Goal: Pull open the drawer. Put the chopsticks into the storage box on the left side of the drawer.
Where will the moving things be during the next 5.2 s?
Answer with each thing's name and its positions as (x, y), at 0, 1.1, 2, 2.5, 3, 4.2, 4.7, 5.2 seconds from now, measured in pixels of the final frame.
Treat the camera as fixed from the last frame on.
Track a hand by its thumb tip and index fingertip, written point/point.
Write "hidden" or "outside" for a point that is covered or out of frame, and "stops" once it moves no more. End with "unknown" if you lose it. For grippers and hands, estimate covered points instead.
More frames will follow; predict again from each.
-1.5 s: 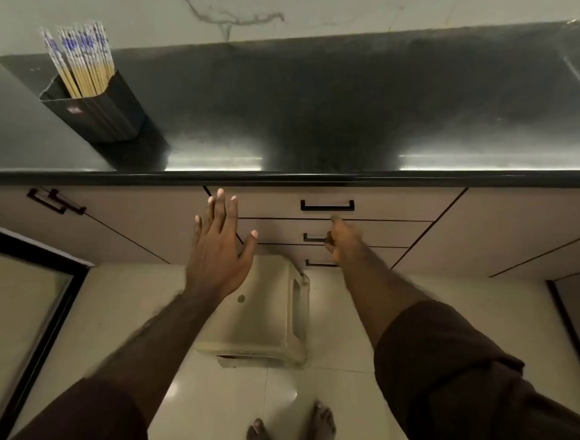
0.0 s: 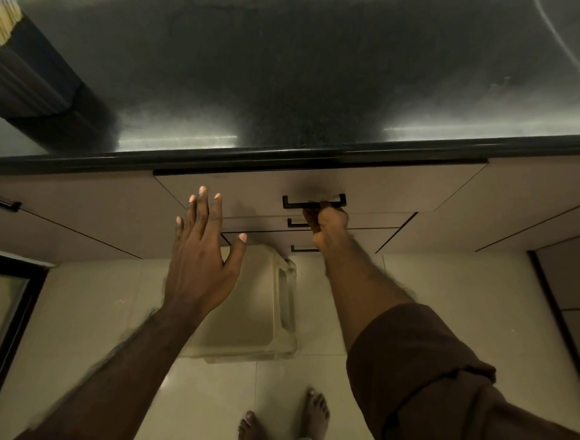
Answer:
kitchen drawer with black handle: (315, 191) (318, 249) (321, 264) (336, 232) stops
left hand: (241, 234)/(214, 193) (243, 299)/(217, 243) (254, 336)/(219, 267) (229, 352)/(170, 266) outside outside outside outside
right hand: (317, 203)/(317, 203) (327, 329)/(327, 321) (333, 373)/(328, 370) (299, 366)/(315, 355) outside/(26, 404) outside outside outside

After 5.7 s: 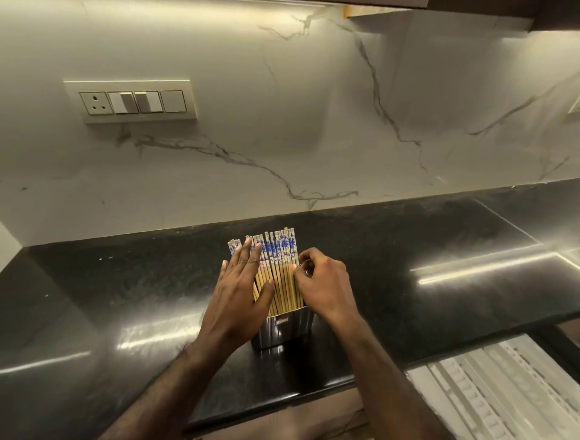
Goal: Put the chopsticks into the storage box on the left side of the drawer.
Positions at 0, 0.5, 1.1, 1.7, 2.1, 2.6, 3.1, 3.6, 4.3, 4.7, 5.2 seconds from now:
bunch of wooden chopsticks with blue-white tops: hidden (296, 264) (299, 261) (300, 248) (304, 239) (293, 224) (309, 235) (390, 328) outside outside outside
left hand: (273, 278)/(257, 236) (276, 259)/(263, 224) (282, 257)/(269, 227) (298, 253)/(285, 236) (303, 247)/(306, 248) (288, 218)/(290, 214) (298, 222)/(302, 217) (358, 293)/(371, 279) outside outside (556, 409)/(556, 404)
right hand: (294, 262)/(297, 252) (288, 245)/(298, 230) (285, 246)/(286, 243) (289, 236)/(286, 232) (291, 221)/(289, 217) (303, 260)/(291, 260) (315, 280)/(301, 278) (375, 370)/(354, 364) outside outside outside

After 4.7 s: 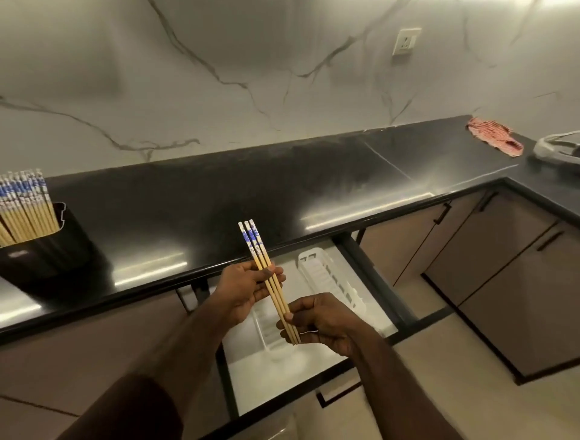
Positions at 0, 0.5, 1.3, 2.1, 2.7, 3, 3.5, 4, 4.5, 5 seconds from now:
bunch of wooden chopsticks with blue-white tops: (271, 282) (269, 300) (273, 309) (265, 313) (267, 310) (267, 309) (267, 311) (269, 310) (264, 307) (259, 310)
left hand: (270, 270)/(275, 266) (270, 294)/(272, 290) (275, 314)/(279, 315) (270, 314)/(275, 315) (268, 311)/(276, 315) (267, 316)/(280, 317) (290, 346)/(281, 326) (288, 341)/(285, 328) (286, 333)/(278, 330) (286, 335)/(274, 332)
right hand: (288, 318)/(280, 316) (283, 333)/(277, 331) (282, 333)/(282, 334) (270, 334)/(269, 339) (268, 324)/(268, 328) (270, 320)/(268, 324) (273, 322)/(267, 321) (273, 322)/(271, 326) (270, 331)/(267, 328) (272, 325)/(268, 326)

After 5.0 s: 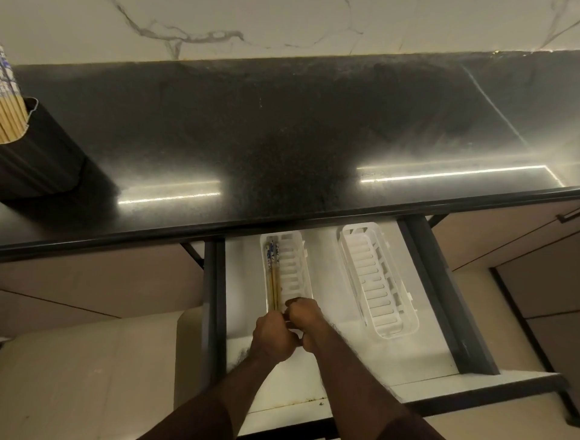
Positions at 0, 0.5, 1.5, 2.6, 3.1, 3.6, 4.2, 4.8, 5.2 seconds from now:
bunch of wooden chopsticks with blue-white tops: (275, 289) (275, 290) (274, 296) stops
left hand: (300, 331)/(288, 319) (266, 323)/(268, 313) (264, 318)/(268, 314) (259, 292)/(268, 298) (104, 228)/(124, 239) outside outside outside outside
right hand: (288, 311)/(282, 308) (279, 295)/(279, 294) (280, 297)/(283, 291) (269, 276)/(273, 268) (115, 206)/(126, 211) outside outside outside/(7, 79) outside

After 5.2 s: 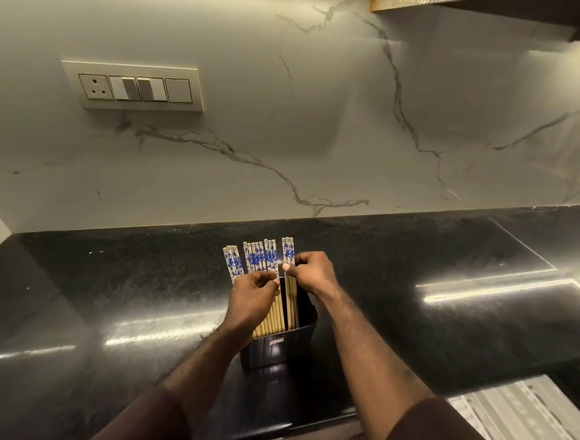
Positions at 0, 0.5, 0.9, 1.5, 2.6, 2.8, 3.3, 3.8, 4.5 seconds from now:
bunch of wooden chopsticks with blue-white tops: (291, 283) (297, 257) (300, 254) (453, 327) outside outside outside outside outside
left hand: (275, 280)/(278, 274) (304, 264)/(310, 257) (307, 246)/(312, 240) (433, 295)/(446, 294) outside outside outside outside outside
right hand: (285, 264)/(284, 263) (291, 239)/(290, 235) (317, 262)/(302, 263) (439, 367)/(410, 377) outside outside outside outside outside

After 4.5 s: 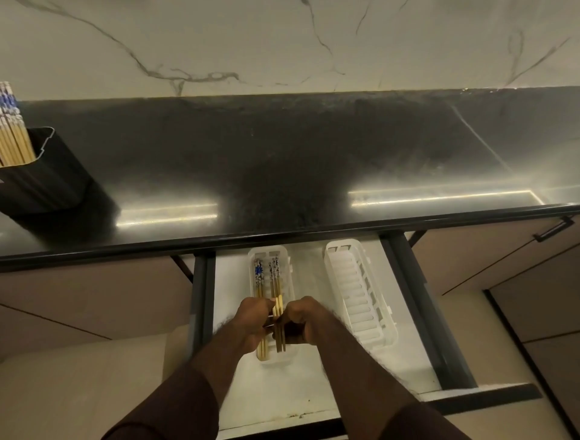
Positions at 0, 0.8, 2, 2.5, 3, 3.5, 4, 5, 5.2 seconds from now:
bunch of wooden chopsticks with blue-white tops: (277, 304) (275, 302) (271, 306) (271, 308) (267, 320) hidden hidden hidden hidden
left hand: (275, 306)/(281, 303) (272, 302)/(277, 301) (260, 293)/(276, 307) (259, 290)/(280, 298) (247, 259)/(256, 266) (37, 174)/(62, 182) outside outside outside
right hand: (283, 324)/(276, 324) (272, 305)/(282, 312) unknown

